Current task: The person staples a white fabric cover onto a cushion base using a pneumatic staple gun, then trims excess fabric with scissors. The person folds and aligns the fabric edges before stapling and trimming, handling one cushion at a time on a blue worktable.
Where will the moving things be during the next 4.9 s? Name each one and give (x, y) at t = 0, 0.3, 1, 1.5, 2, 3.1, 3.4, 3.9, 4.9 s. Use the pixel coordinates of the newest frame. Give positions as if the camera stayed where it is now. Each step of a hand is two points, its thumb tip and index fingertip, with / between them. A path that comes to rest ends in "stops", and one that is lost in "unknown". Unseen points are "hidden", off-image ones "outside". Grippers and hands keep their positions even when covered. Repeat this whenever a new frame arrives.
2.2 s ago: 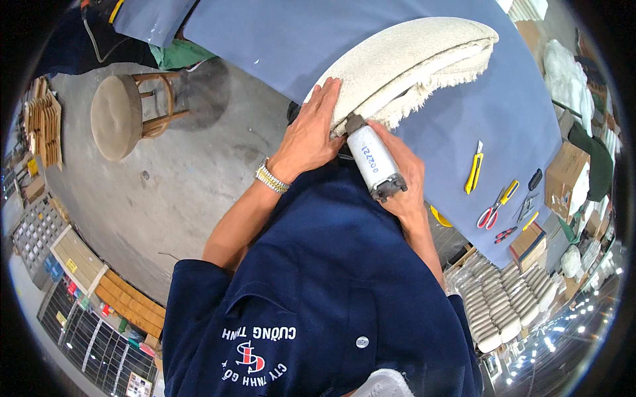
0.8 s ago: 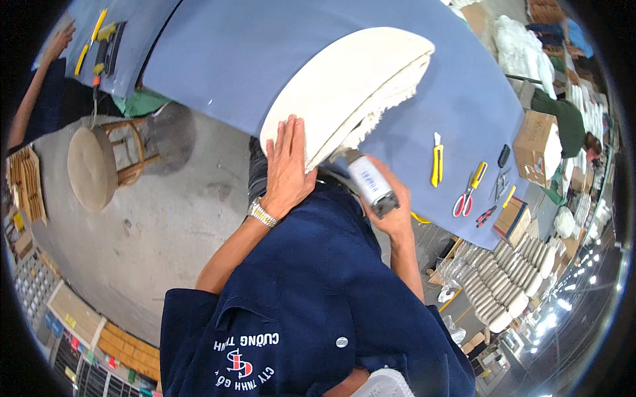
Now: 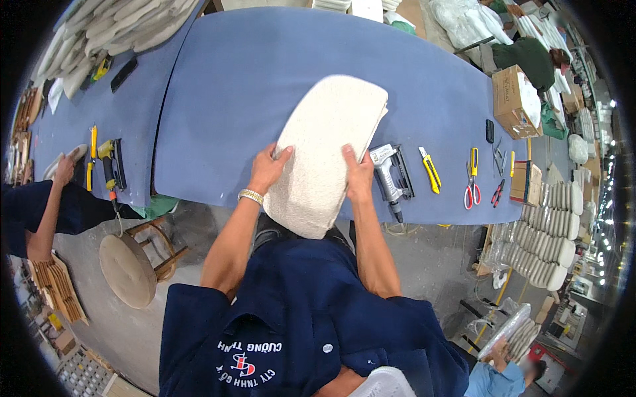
white fabric-covered cushion: (323, 154) (319, 120) (311, 118) (301, 114) (312, 97) (339, 105) (358, 102) (363, 97) (365, 97)
yellow utility knife: (430, 171) (430, 171) (430, 171) (430, 171) (430, 171) (427, 167) (435, 155) (420, 87) (394, 53)
left hand: (292, 151)/(278, 146) (312, 140)/(297, 93) (299, 155)/(289, 112) (278, 118)/(277, 109) (284, 106)/(303, 108) (341, 145)/(317, 110) (359, 147)/(342, 94) (367, 53)/(360, 44) (362, 51)/(358, 55)
right hand: (346, 146)/(349, 142) (350, 133)/(339, 134) (315, 52)/(329, 47) (349, 103)/(340, 110) (321, 62)/(331, 57) (422, 176)/(432, 167) (423, 160)/(428, 159) (403, 86)/(400, 94) (377, 59)/(384, 67)

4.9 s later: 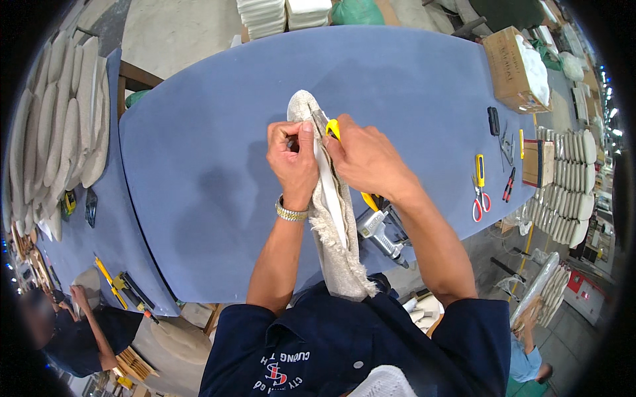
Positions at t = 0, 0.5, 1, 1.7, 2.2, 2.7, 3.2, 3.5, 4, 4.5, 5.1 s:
white fabric-covered cushion: (331, 198) (331, 201) (330, 203) (328, 221) (318, 218) (330, 214) (334, 217) (323, 239) (304, 226) (313, 220) (330, 210)
yellow utility knife: (350, 162) (352, 161) (356, 188) (370, 236) (366, 232) (383, 233) (384, 297) (362, 299) (358, 299) (368, 304) (378, 297)
left hand: (308, 123)/(305, 129) (309, 121)/(306, 127) (306, 118)/(306, 127) (284, 167)/(290, 165) (322, 148)/(306, 143) (329, 136)/(320, 145) (328, 135)/(318, 147) (306, 181)/(293, 153) (306, 257)/(303, 246) (337, 219)/(321, 227) (325, 204)/(326, 221)
right hand: (331, 141)/(344, 142) (329, 138)/(345, 138) (338, 167)/(354, 164) (343, 195)/(354, 191) (334, 195)/(339, 192) (351, 199)/(359, 197) (358, 265)/(367, 258) (333, 266)/(340, 256) (329, 269)/(337, 258) (344, 259)/(353, 257) (354, 252)/(364, 249)

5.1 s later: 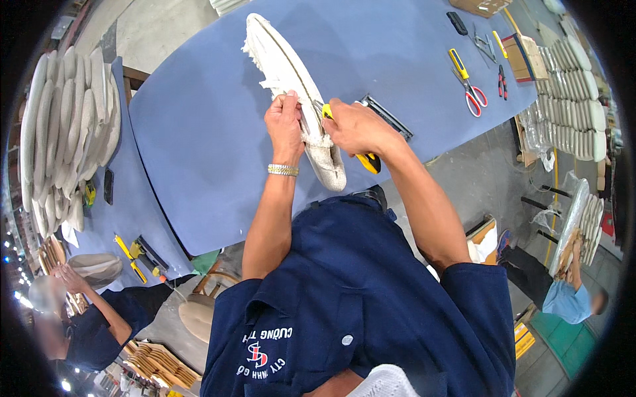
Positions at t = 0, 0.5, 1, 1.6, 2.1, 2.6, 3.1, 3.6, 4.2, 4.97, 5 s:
white fabric-covered cushion: (296, 94) (300, 96) (300, 93) (301, 97) (294, 94) (298, 100) (296, 95) (297, 99) (298, 101) (257, 129) (257, 129)
yellow utility knife: (348, 137) (350, 138) (350, 139) (362, 176) (366, 201) (366, 199) (361, 200) (362, 197) (360, 205) (397, 92) (397, 92)
trimmed white fabric strip: hidden hidden hidden hidden hidden hidden hidden hidden (299, 141) (309, 182) (319, 202)
left hand: (290, 90)/(296, 106) (294, 92)/(299, 109) (294, 94)/(300, 110) (289, 94)/(300, 109) (306, 84)/(313, 93) (328, 162)/(323, 148) (340, 149)/(331, 141) (317, 143)/(318, 147) (296, 130)/(296, 135) (375, 188)/(367, 190) (395, 196)/(386, 198)
right hand: (326, 121)/(339, 124) (329, 121)/(342, 124) (327, 123)/(341, 125) (340, 161)/(353, 157) (347, 187)/(357, 182) (349, 184)/(358, 178) (347, 186)/(357, 180) (347, 181)/(357, 177) (341, 197)/(346, 195) (352, 182)/(332, 148) (358, 184)/(339, 152)

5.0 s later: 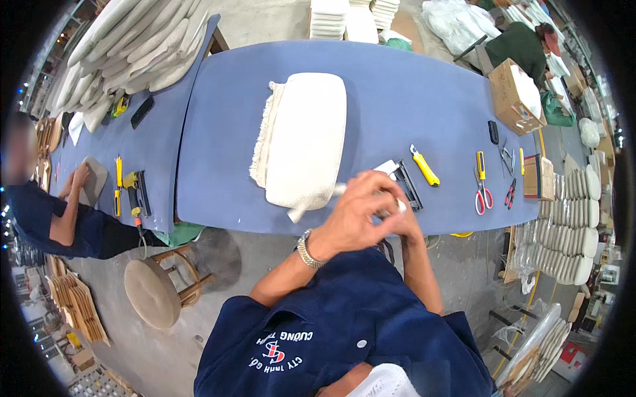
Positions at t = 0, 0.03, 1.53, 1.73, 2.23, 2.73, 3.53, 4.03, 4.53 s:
white fabric-covered cushion: (303, 139) (303, 139) (303, 139) (303, 139) (310, 128) (293, 105) (297, 114) (301, 138) (360, 147)
trimmed white fabric strip: (340, 190) (340, 209) hidden hidden hidden hidden hidden hidden hidden
left hand: (394, 213)/(388, 210) (408, 223)/(401, 221) (372, 223)/(367, 207) (323, 220)/(312, 197) (312, 206)/(321, 169) (290, 112)/(280, 100) (292, 110)/(297, 109) (294, 68)/(297, 58) (281, 115)/(276, 99)
right hand: (370, 208)/(367, 175) (374, 212)/(370, 181) (472, 229)/(466, 228) (454, 227)/(452, 224) (392, 179)/(393, 170) (316, 141)/(321, 119) (286, 140)/(307, 105) (367, 174)/(390, 161) (431, 193)/(423, 196)

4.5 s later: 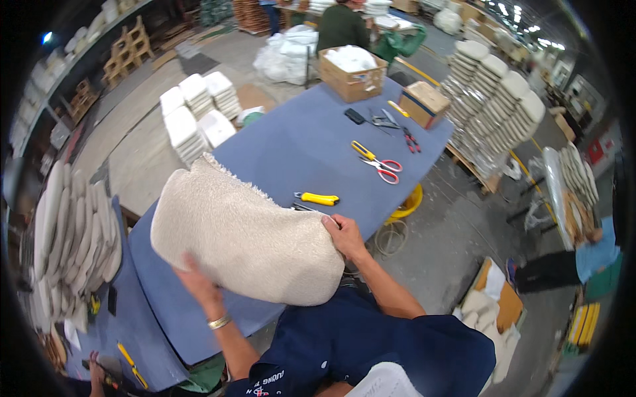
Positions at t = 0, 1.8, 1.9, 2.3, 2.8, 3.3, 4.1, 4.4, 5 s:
white fabric-covered cushion: (246, 238) (274, 288) (275, 289) (278, 284) (269, 293) (249, 302) (230, 292) (223, 288) (227, 298)
left hand: (178, 259)/(176, 249) (254, 238)/(249, 234) (256, 238)/(251, 235) (256, 239)/(254, 234) (245, 244)/(243, 238) (240, 377)/(241, 358) (175, 328)/(196, 312) (170, 319)/(193, 309) (187, 324)/(188, 323)
right hand: (322, 220)/(324, 226) (256, 233)/(251, 227) (258, 232)/(253, 227) (256, 227)/(254, 223) (251, 240)/(244, 232) (238, 241)/(233, 234) (196, 301)/(198, 301) (190, 310)/(188, 304) (195, 322)/(195, 316)

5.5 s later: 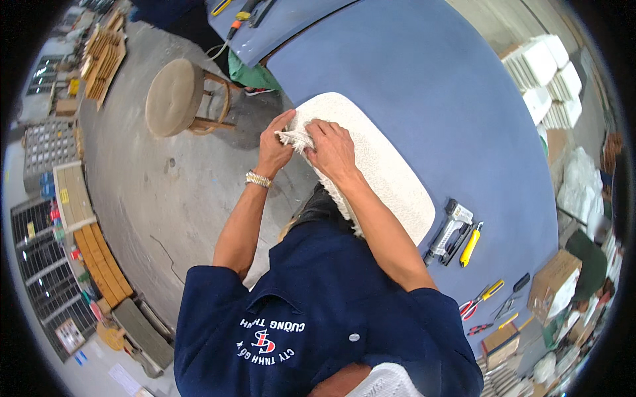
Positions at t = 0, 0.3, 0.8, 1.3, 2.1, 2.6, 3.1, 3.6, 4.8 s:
white fabric-covered cushion: (373, 174) (390, 165) (378, 182) (389, 166) (403, 164) (377, 168) (371, 217) (376, 196) (363, 215)
left hand: (298, 132)/(295, 110) (329, 135)/(329, 110) (331, 124)/(324, 112) (345, 102)/(344, 95) (332, 103)/(333, 95) (329, 115)/(337, 101) (329, 185)/(327, 164) (329, 170)/(321, 147) (339, 224)/(336, 204)
right hand: (312, 148)/(311, 127) (344, 142)/(338, 127) (333, 128)/(337, 119) (346, 115)/(353, 106) (347, 107)/(344, 93) (357, 124)/(352, 110) (359, 187)/(351, 173) (355, 142)/(345, 126) (492, 228)/(498, 228)

